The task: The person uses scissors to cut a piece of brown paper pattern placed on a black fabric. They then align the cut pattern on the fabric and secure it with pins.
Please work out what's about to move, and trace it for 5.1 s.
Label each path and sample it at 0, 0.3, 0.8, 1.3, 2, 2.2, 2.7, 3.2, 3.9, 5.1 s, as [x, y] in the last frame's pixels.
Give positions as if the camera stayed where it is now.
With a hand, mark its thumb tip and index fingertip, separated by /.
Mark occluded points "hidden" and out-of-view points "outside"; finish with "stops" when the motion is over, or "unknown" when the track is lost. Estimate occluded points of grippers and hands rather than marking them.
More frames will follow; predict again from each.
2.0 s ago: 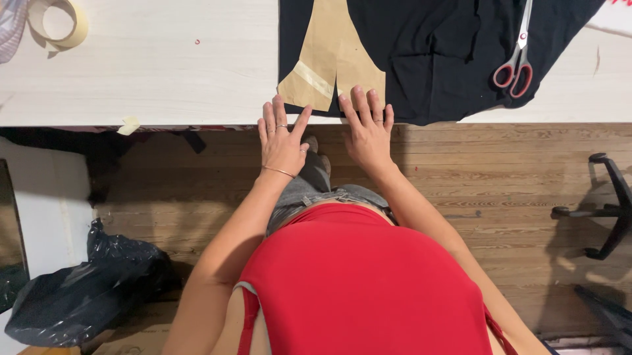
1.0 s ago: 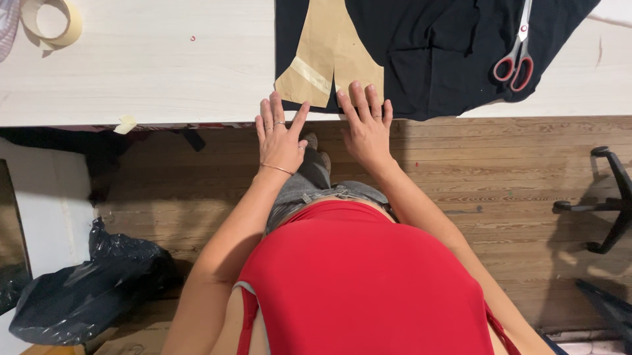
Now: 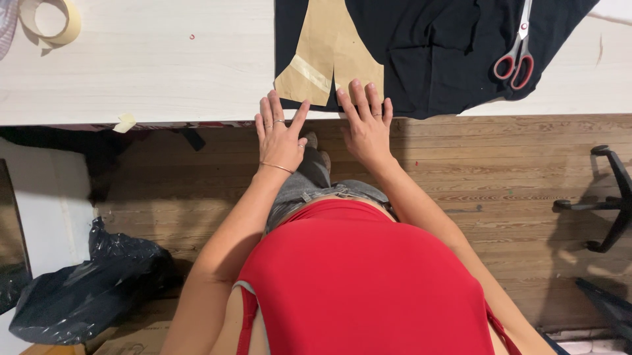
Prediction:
small ball-head sewing pin: hidden hidden hidden hidden hidden hidden hidden hidden [299, 75] [375, 60]
left hand: [304, 140]/[306, 102] [304, 140]/[307, 102] [303, 140]/[306, 102] [298, 145]/[300, 105] [275, 120]/[278, 104] [252, 80]/[255, 69] outside outside [297, 74]/[301, 72] [278, 97]/[306, 90]
right hand: [344, 131]/[340, 92] [345, 131]/[339, 92] [346, 131]/[339, 93] [350, 126]/[343, 93] [328, 71]/[320, 64] [319, 61]/[314, 47] [319, 61]/[320, 45] [335, 55]/[333, 48] [295, 70]/[297, 68] [383, 58]/[381, 64]

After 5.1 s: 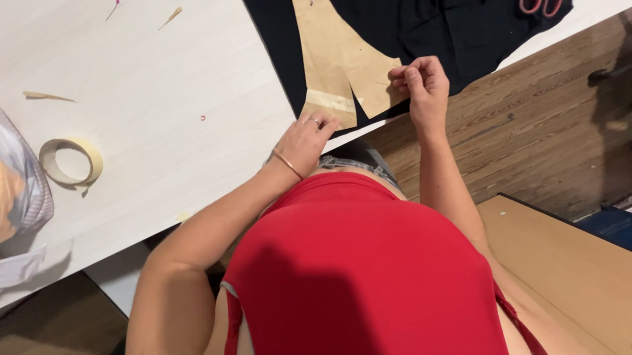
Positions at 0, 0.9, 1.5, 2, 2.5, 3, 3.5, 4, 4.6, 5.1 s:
sewing pin with small dark head: hidden hidden hidden hidden hidden [154, 32] [153, 27] [153, 27] [216, 22] [268, 18]
small ball-head sewing pin: [401, 71] [334, 87] [333, 86] hidden hidden hidden hidden hidden hidden hidden
left hand: [311, 140]/[336, 123] [332, 159]/[340, 137] [330, 158]/[338, 132] [305, 111]/[304, 101] [217, 63]/[218, 58] [159, 35]/[150, 35] [273, 48]/[277, 35] [317, 8]/outside [146, 35]/[153, 34] [261, 20]/[265, 19]
right hand: [409, 66]/[409, 73] [336, 86]/[328, 71] [333, 82]/[338, 84] [321, 96]/[327, 96] [326, 73]/[328, 62] [329, 74]/[329, 74] [337, 73]/[326, 70] [330, 100]/[326, 77] [314, 64]/[309, 63] [296, 35]/[292, 10]

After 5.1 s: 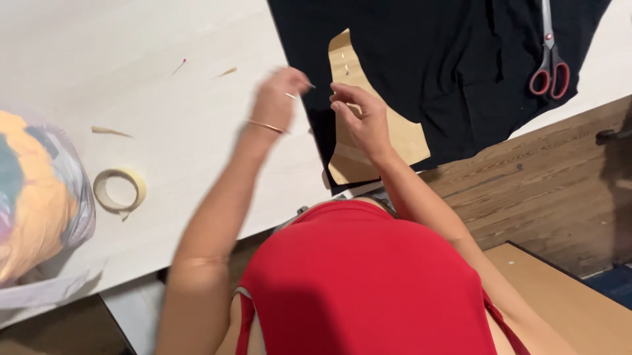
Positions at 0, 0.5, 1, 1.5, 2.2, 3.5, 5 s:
sewing pin with small dark head: [310, 85] [355, 84] [348, 59] [339, 54] hidden [338, 47] hidden
left hand: [303, 85]/[307, 85] [357, 82]/[350, 85] [340, 69]/[337, 46] [335, 68]/[334, 41] [325, 48]/[332, 36] [322, 45]/[330, 39] [321, 247]/[322, 239]
right hand: [335, 103]/[334, 85] [358, 85]/[358, 84] [362, 52]/[363, 53] [349, 45]/[350, 44] [352, 43]/[348, 47] [349, 50]/[346, 50] [403, 254]/[398, 250]

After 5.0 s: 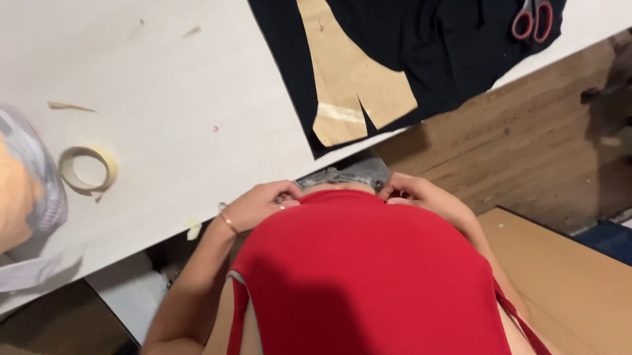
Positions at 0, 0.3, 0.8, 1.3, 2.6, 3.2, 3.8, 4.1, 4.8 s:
left hand: [303, 206]/[304, 199] [299, 188]/[297, 191] [277, 176]/[277, 183] [366, 168]/[365, 128] [374, 152]/[373, 129] [323, 155]/[319, 140] [314, 150]/[321, 142] [305, 164]/[320, 143] [303, 169]/[321, 148]
right hand: [386, 205]/[382, 204] [391, 186]/[390, 191] [389, 142]/[394, 141] [367, 118]/[359, 94] [449, 110]/[438, 110] [413, 98]/[419, 80] [419, 100]/[426, 76] [500, 69]/[516, 54] [333, 115]/[326, 91]

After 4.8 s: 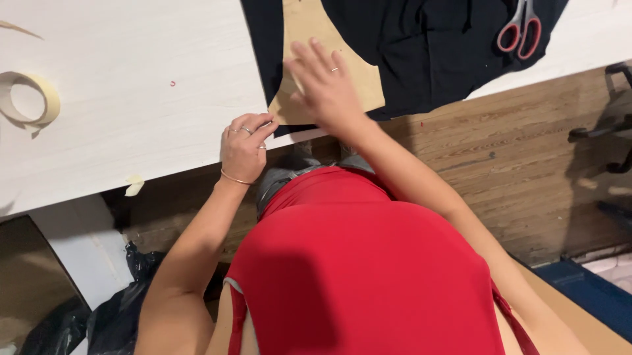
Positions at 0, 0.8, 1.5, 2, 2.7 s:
silver sewing pin: hidden [300, 2] [321, 5] [337, 7] hidden
left hand: [255, 142]/[276, 124] [287, 19]/outside [283, 20]/outside [287, 18]/outside [292, 17]/outside
right hand: [295, 92]/[288, 63] outside outside outside outside

